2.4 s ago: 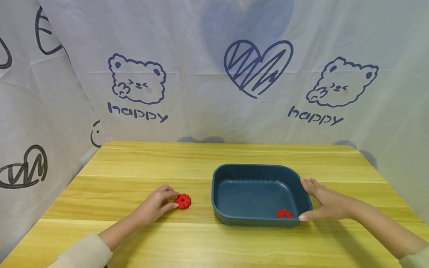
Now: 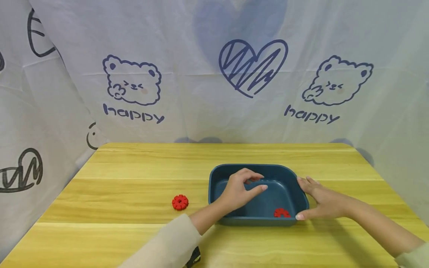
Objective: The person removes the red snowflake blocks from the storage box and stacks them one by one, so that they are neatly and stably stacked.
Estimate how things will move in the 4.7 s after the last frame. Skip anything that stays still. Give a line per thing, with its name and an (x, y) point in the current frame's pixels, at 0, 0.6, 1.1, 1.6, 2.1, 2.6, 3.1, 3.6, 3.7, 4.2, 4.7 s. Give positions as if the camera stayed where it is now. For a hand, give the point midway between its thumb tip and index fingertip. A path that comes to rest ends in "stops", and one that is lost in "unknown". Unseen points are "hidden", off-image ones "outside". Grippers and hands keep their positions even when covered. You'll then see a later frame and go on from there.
red snowflake block: (282, 214) (282, 214) (282, 214) (283, 213) (284, 213) (280, 212) (272, 208) (262, 201) (260, 199) (249, 190) (238, 185)
left hand: (261, 181) (278, 187) (276, 205) (273, 209) (273, 209) (271, 206) (263, 201) (254, 195) (252, 193) (241, 187) (230, 184)

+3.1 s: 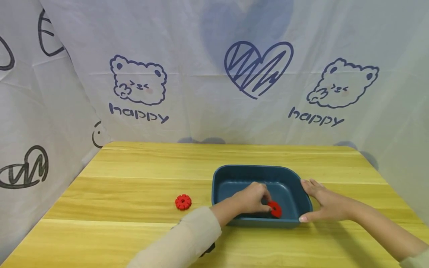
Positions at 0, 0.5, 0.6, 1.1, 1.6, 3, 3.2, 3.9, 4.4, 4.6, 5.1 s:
red snowflake block: (275, 209) (265, 202) (263, 200) (253, 191) (242, 185) (210, 187) (206, 188) (191, 194) (184, 199) stops
left hand: (266, 203) (257, 196) (255, 194) (245, 188) (234, 185) (205, 188) (200, 188) (187, 195) (179, 198) stops

